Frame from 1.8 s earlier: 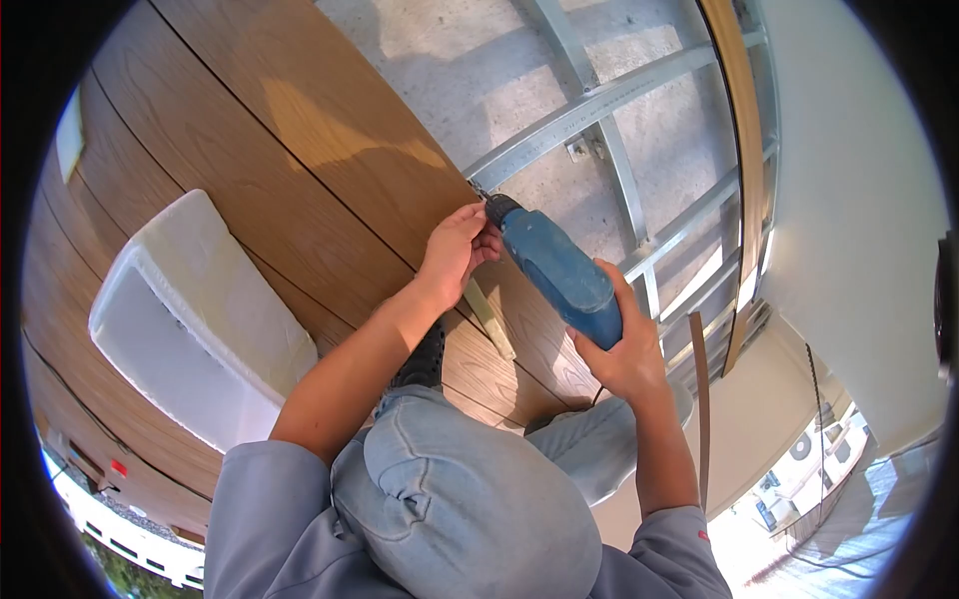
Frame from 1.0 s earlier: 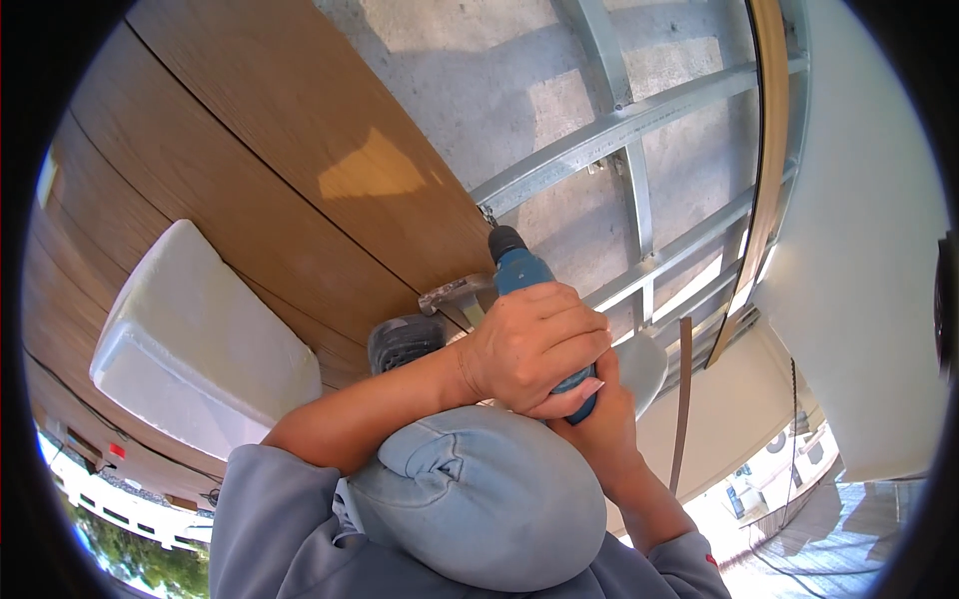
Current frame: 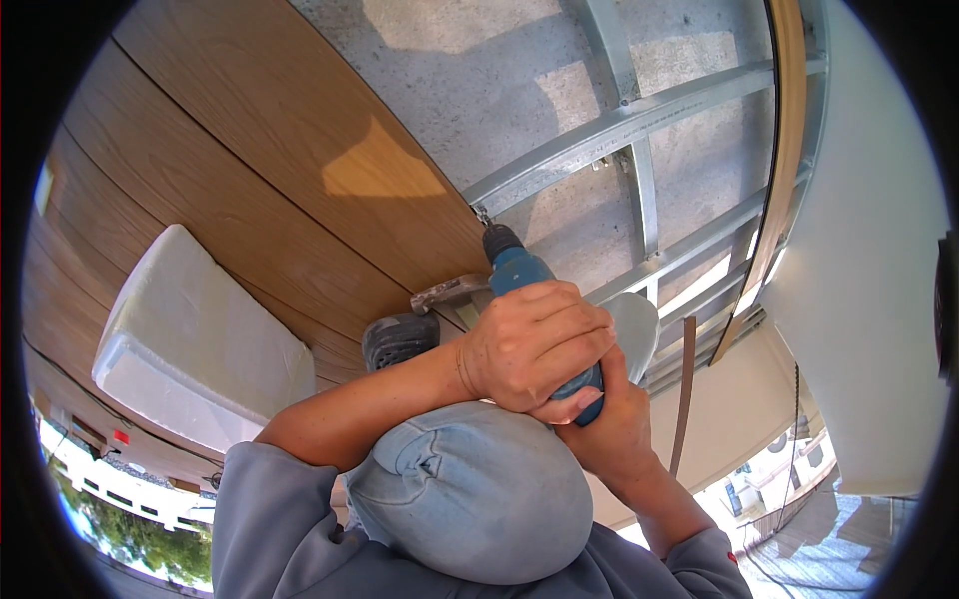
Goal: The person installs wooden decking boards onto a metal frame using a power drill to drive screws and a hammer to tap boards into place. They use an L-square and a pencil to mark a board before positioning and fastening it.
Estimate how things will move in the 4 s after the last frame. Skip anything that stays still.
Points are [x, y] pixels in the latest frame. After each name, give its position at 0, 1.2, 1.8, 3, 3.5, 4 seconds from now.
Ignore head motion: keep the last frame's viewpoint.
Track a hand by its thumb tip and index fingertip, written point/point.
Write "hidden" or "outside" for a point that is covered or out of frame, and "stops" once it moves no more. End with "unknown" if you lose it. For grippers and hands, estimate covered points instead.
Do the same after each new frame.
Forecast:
blue power drill: [526, 285] [544, 307] [537, 295] [622, 356] [665, 364] [717, 333]
white foam box of fasteners: [198, 344] [198, 344] [198, 344] [184, 341] [113, 336] [79, 313]
left hand: [595, 386]/[606, 331] [576, 346]/[594, 307] [409, 207]/[402, 169] [263, 338]/[238, 342] [152, 334]/[136, 335] [101, 285]/[110, 291]
right hand: [552, 395]/[594, 327] [548, 359]/[587, 290] [544, 344]/[581, 272] [612, 389]/[632, 350] [653, 396]/[668, 361] [703, 377]/[729, 338]

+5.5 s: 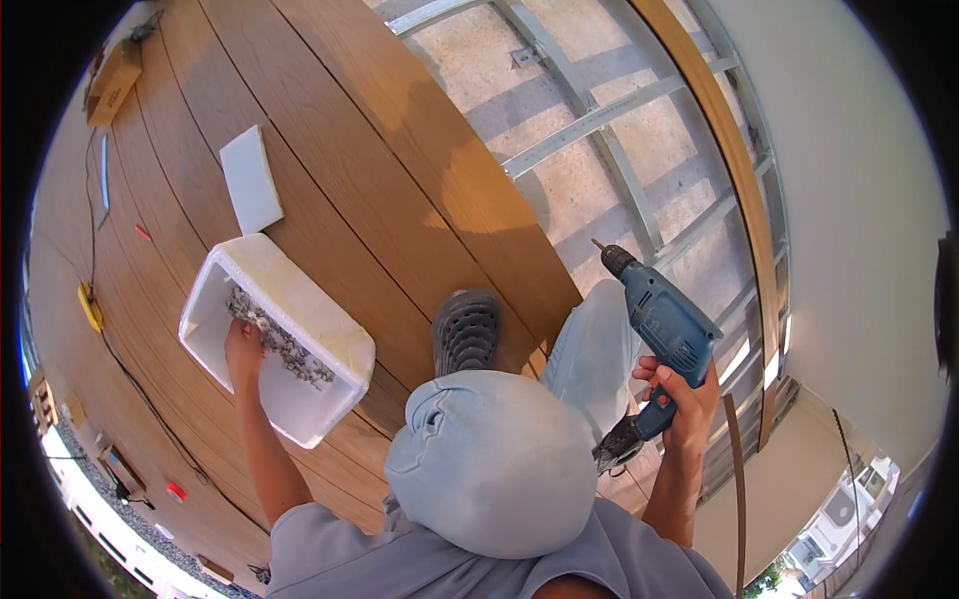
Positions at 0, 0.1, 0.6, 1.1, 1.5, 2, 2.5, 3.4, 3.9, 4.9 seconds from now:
blue power drill: [664, 319] [660, 317] [634, 314] [598, 306] [598, 305] [589, 237] [583, 218] [542, 179] [539, 180] [534, 173]
small metal screw: hidden hidden [404, 212] [485, 214] [492, 225] [518, 187] [513, 182] [498, 153] stops
left hand: [254, 325]/[253, 332] [243, 339]/[243, 344] [396, 203]/[407, 200] [470, 198]/[485, 210] [484, 207]/[493, 224] [510, 187]/[524, 190] [515, 185]/[529, 187] [600, 182]/[597, 167] [591, 176]/[587, 153] [584, 164]/[582, 149]
right hand: [668, 364]/[679, 341] [660, 364]/[670, 336] [635, 365]/[646, 331] [605, 368]/[618, 327] [606, 364]/[621, 320] [597, 283]/[615, 240] [593, 259]/[612, 214] [586, 236]/[598, 191] [583, 237]/[594, 192] [580, 221]/[587, 180]

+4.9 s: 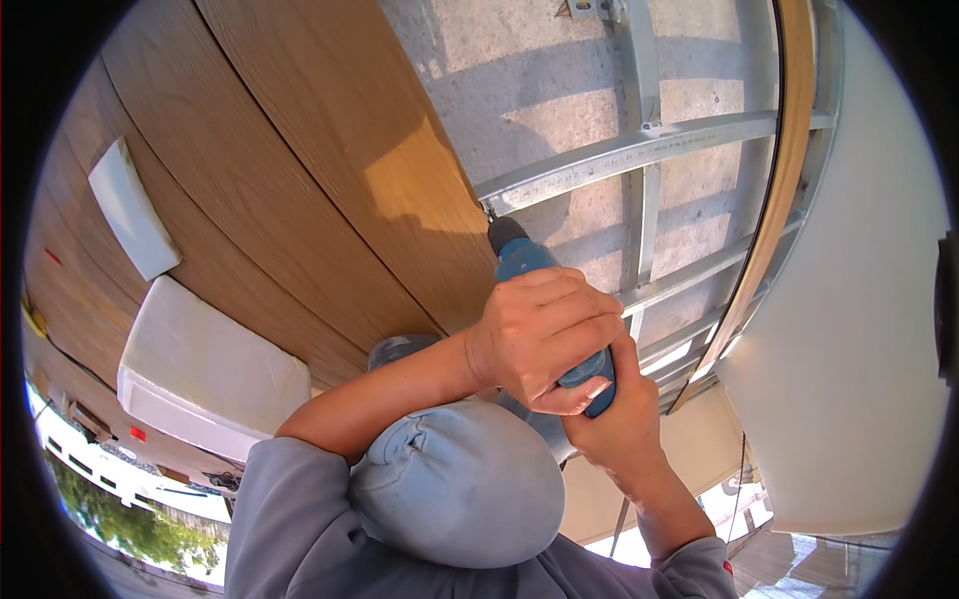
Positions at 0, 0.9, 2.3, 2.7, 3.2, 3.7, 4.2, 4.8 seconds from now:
blue power drill: [532, 270] [554, 302] hidden [458, 454] [430, 452] [435, 469] stops
wooden-handled hammer: hidden hidden [523, 353] [523, 353] [530, 358] [533, 407] [482, 425] [486, 442]
left hand: [600, 372]/[612, 319] [536, 316]/[548, 258] [454, 243]/[473, 221] [510, 348]/[541, 357] [531, 349]/[547, 355] [544, 401]/[549, 407] [487, 424]/[494, 424] [546, 440]/[547, 441]
right hand: [562, 386]/[597, 318] [561, 356]/[597, 290] [463, 484]/[482, 492] [438, 460]/[460, 467] [408, 453]/[431, 460] [461, 452]/[468, 462] [490, 443]/[488, 448] [489, 443]/[487, 447]

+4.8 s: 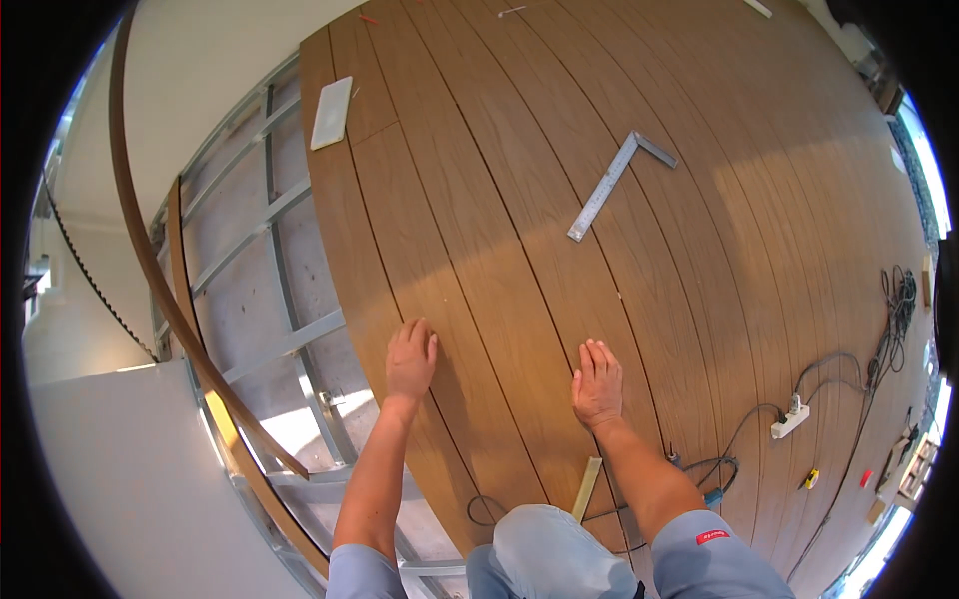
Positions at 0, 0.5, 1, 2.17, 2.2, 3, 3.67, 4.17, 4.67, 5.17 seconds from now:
red pencil: [369, 19] [369, 19] [369, 19] [369, 19] [369, 19] [369, 19] [369, 19] [369, 19] [391, 37] [418, 59]
left hand: [433, 338]/[426, 322] [398, 227]/[390, 209] [399, 236]/[394, 217] [394, 188]/[380, 177] [393, 188]/[379, 176] [409, 194]/[393, 186] [410, 183]/[393, 172] [413, 165]/[396, 152] [403, 149]/[382, 141] [427, 147]/[401, 152]
right hand: [579, 373]/[585, 346] [578, 391]/[583, 364] [524, 136]/[528, 116] [509, 113]/[515, 94] [509, 115]/[515, 95] [525, 104]/[529, 86] [531, 114]/[533, 92] [464, 60]/[462, 46] [396, 34]/[396, 26] [432, 63]/[428, 58]

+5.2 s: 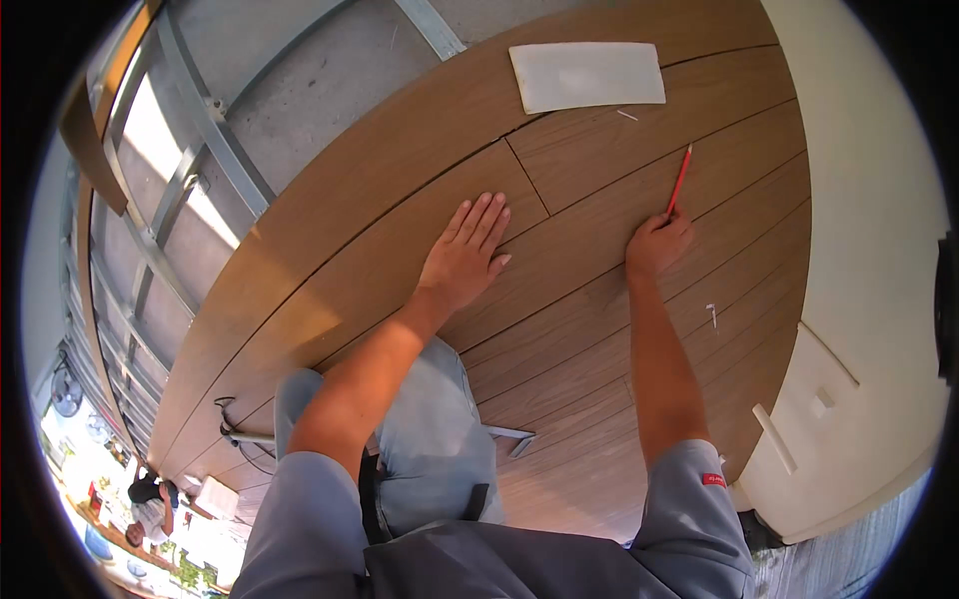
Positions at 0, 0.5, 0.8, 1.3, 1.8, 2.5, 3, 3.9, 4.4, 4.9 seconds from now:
metal L-square: [509, 434] [509, 434] [509, 434] [509, 434] [504, 435] [545, 271] [479, 183] [470, 125] stops
left hand: [509, 255]/[506, 208] [522, 246]/[519, 203] [492, 394]/[487, 391] [499, 416]/[509, 416] [474, 427]/[477, 430] [514, 309]/[523, 295] [466, 229]/[453, 194] [398, 87]/[393, 68] stops

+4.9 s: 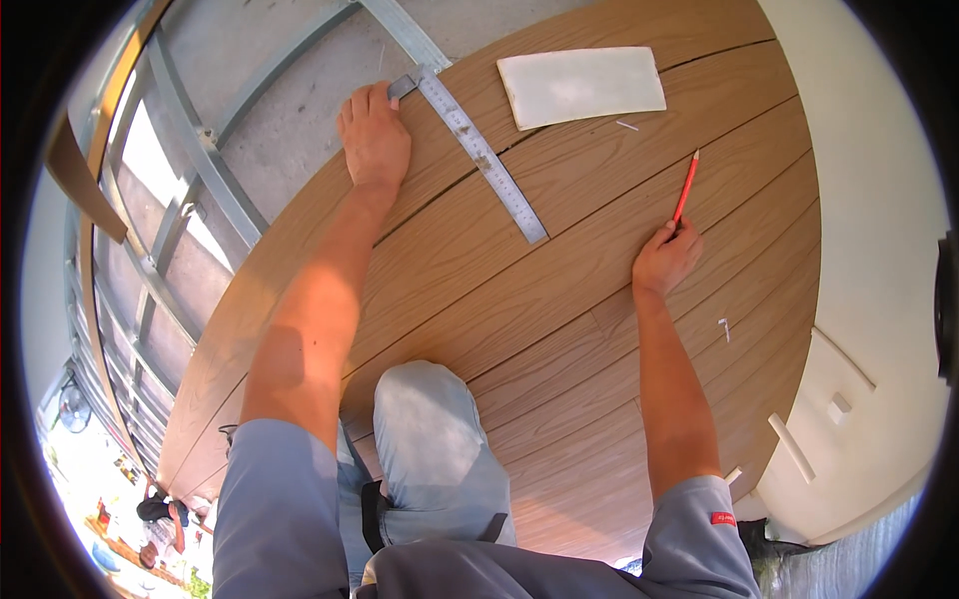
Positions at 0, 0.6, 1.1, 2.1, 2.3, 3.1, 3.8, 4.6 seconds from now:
metal L-square: [474, 144] [484, 140] [481, 138] [486, 141] [484, 141] [484, 144] [468, 197] [582, 264]
red pencil: [686, 190] [669, 183] [476, 101] [480, 100] [476, 102] [482, 104] [635, 180] [626, 145]
left hand: [393, 101]/[388, 84] [400, 102]/[394, 84] [400, 103]/[396, 84] [401, 101]/[395, 82] [399, 102]/[395, 82] [400, 103]/[395, 84] [397, 188]/[379, 173] [326, 438]/[320, 429]
right hand: [672, 224]/[682, 219] [651, 225]/[650, 222] [512, 136]/[513, 122] [521, 142]/[511, 115] [521, 148]/[510, 122] [528, 145]/[521, 121] [629, 213]/[645, 203] [626, 224]/[635, 211]

